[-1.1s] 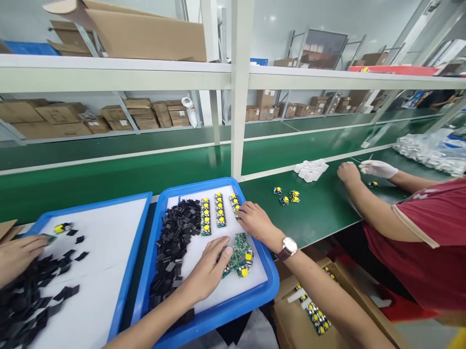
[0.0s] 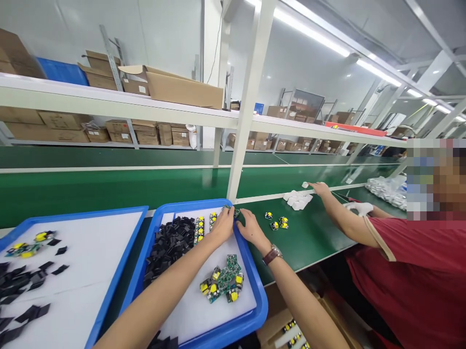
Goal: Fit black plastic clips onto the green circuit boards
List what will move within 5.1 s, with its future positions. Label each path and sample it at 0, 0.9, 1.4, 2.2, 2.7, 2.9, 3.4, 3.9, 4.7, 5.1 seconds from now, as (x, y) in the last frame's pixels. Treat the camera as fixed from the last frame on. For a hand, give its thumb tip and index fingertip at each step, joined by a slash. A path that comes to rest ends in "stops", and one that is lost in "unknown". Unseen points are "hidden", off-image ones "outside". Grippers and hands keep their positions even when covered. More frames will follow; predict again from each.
green circuit board strip with yellow parts: (236, 213) (232, 232) (221, 266) (220, 277) (221, 287) hidden hidden hidden hidden hidden
green circuit board strip with yellow parts: (213, 220) (213, 220) (213, 220) (213, 220) (213, 220) (213, 220) (217, 226) (222, 248) (212, 280) (221, 263)
left hand: (240, 221)/(238, 212) (242, 237)/(236, 244) (232, 262)/(228, 253) (228, 251)/(231, 254) (215, 318)/(234, 288) (214, 316)/(229, 286) (207, 313)/(210, 272) (219, 260)/(217, 238) (223, 268)/(224, 286) (223, 264)/(221, 268)
right hand: (236, 219)/(238, 209) (238, 234)/(232, 227) (228, 278)/(226, 250) (220, 279)/(213, 284) (233, 303)/(226, 270) (234, 273)/(228, 251) (215, 245)/(217, 231) (241, 244)/(225, 239) (229, 279)/(225, 249) (220, 270)/(215, 263)

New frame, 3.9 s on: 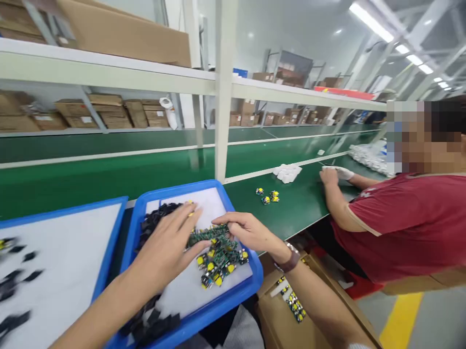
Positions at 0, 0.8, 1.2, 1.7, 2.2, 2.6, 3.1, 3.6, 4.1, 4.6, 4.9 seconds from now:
green circuit board strip with yellow parts: (209, 234) (200, 268) (211, 248) (210, 249) (205, 249) (200, 250) hidden hidden hidden hidden hidden
green circuit board strip with yellow parts: (189, 220) (189, 220) (189, 220) (189, 220) (189, 220) (189, 220) (189, 220) (183, 214) (183, 213) (183, 231) (185, 234)
left hand: (207, 245)/(204, 224) (211, 253)/(215, 268) (212, 248)/(212, 251) (208, 257)/(210, 249) (210, 240)/(213, 231) (191, 239)/(205, 234) (196, 232)/(200, 229) (183, 222)/(184, 208) (187, 220)/(183, 209) (191, 218)/(195, 222) (199, 222)/(199, 228)
right hand: (229, 226)/(212, 223) (220, 261)/(214, 233) (210, 254)/(204, 248) (217, 250)/(216, 246) (205, 277)/(198, 274) (208, 256)/(200, 253) (211, 279)/(204, 240) (203, 261)/(198, 244) (203, 222)/(196, 208) (195, 215)/(193, 208) (208, 232)/(204, 218)

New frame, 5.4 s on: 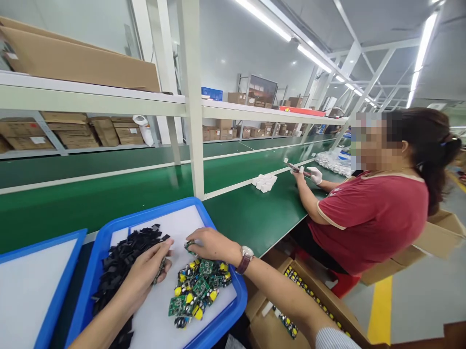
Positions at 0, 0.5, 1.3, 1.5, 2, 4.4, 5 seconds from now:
green circuit board strip with yellow parts: (161, 266) (172, 257) (164, 266) (166, 264) (168, 254) hidden hidden
left hand: (180, 242)/(177, 247) (178, 234)/(176, 251) (169, 227)/(181, 240) (166, 227)/(180, 241) (168, 234)/(181, 241) (177, 258)/(178, 246) (184, 294)/(184, 259)
right hand: (185, 253)/(179, 244) (178, 254)/(175, 244) (167, 273)/(159, 259) (167, 273)/(157, 261) (185, 261)/(178, 241) (188, 237)/(187, 238) (202, 259)/(197, 248)

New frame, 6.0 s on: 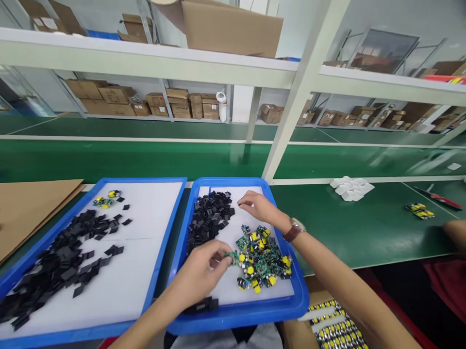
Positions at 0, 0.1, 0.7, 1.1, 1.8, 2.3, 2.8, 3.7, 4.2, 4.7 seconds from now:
small green circuit board: (233, 257) (226, 256) (247, 281) (251, 283) (251, 286) (252, 286) (254, 288) (250, 290) (250, 302) (275, 273)
black plastic clip: (240, 206) (245, 213) (255, 280) (254, 283) hidden hidden hidden (250, 290) (252, 301) hidden
left hand: (231, 259)/(234, 258) (227, 254)/(229, 245) (247, 290)/(246, 262) (249, 294)/(252, 272) (247, 301)/(254, 275) (245, 298)/(253, 273) (248, 303)/(252, 285) (245, 299)/(253, 279) (254, 317)/(255, 287) (268, 291)/(273, 258)
right hand: (241, 206)/(238, 208) (246, 216)/(241, 217) (261, 284)/(254, 275) (259, 287)/(254, 283) (256, 287)/(252, 291) (246, 288)/(246, 281) (256, 292)/(255, 299) (256, 311)/(249, 287) (259, 306)/(255, 282) (277, 270)/(273, 257)

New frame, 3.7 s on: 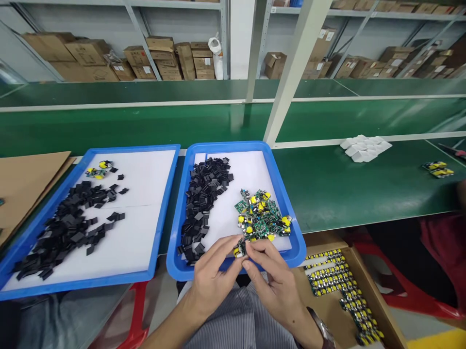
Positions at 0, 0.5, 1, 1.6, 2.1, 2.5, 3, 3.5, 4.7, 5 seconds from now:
small green circuit board: (240, 248) (242, 257) (267, 231) (306, 200) (328, 182) stops
small green circuit board: hidden hidden hidden (240, 201) (222, 228) (219, 219) (234, 229) (244, 231) (240, 238) (242, 239)
black plastic clip: hidden hidden hidden hidden (226, 179) (236, 183) (245, 214) (249, 218) (251, 235) (247, 239)
left hand: (239, 254)/(245, 238) (247, 268)/(248, 244) (260, 247)/(266, 218) (229, 212)/(245, 203) (215, 235)/(220, 213) (211, 220)/(216, 202) (228, 235)/(232, 214) (244, 248)/(251, 216) (240, 248)/(240, 227) (241, 250)/(243, 230)
right hand: (249, 263)/(241, 245) (251, 260)/(248, 240) (271, 228)/(268, 217) (297, 171)/(294, 169) (229, 184)/(222, 183) (235, 181)/(233, 182) (249, 217)/(248, 213) (253, 225)/(249, 225) (253, 240)/(253, 235) (251, 243)/(250, 240)

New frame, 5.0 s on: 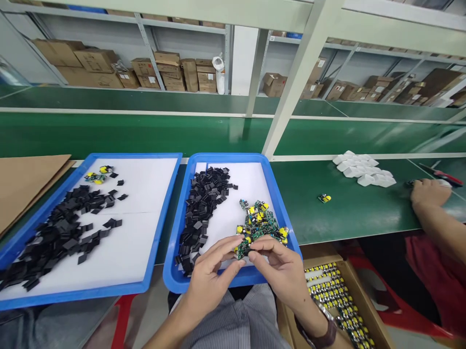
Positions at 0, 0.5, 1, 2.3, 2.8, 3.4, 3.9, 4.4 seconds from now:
small green circuit board: (242, 249) (243, 250) (244, 252) hidden hidden (238, 252) (240, 258) (238, 256)
right hand: (252, 254)/(250, 250) (253, 254)/(249, 254) (251, 255)/(250, 254) (239, 246)/(240, 246) (267, 239)/(262, 221) (241, 266)/(238, 250) (247, 267)/(243, 252) (246, 265)/(240, 249)

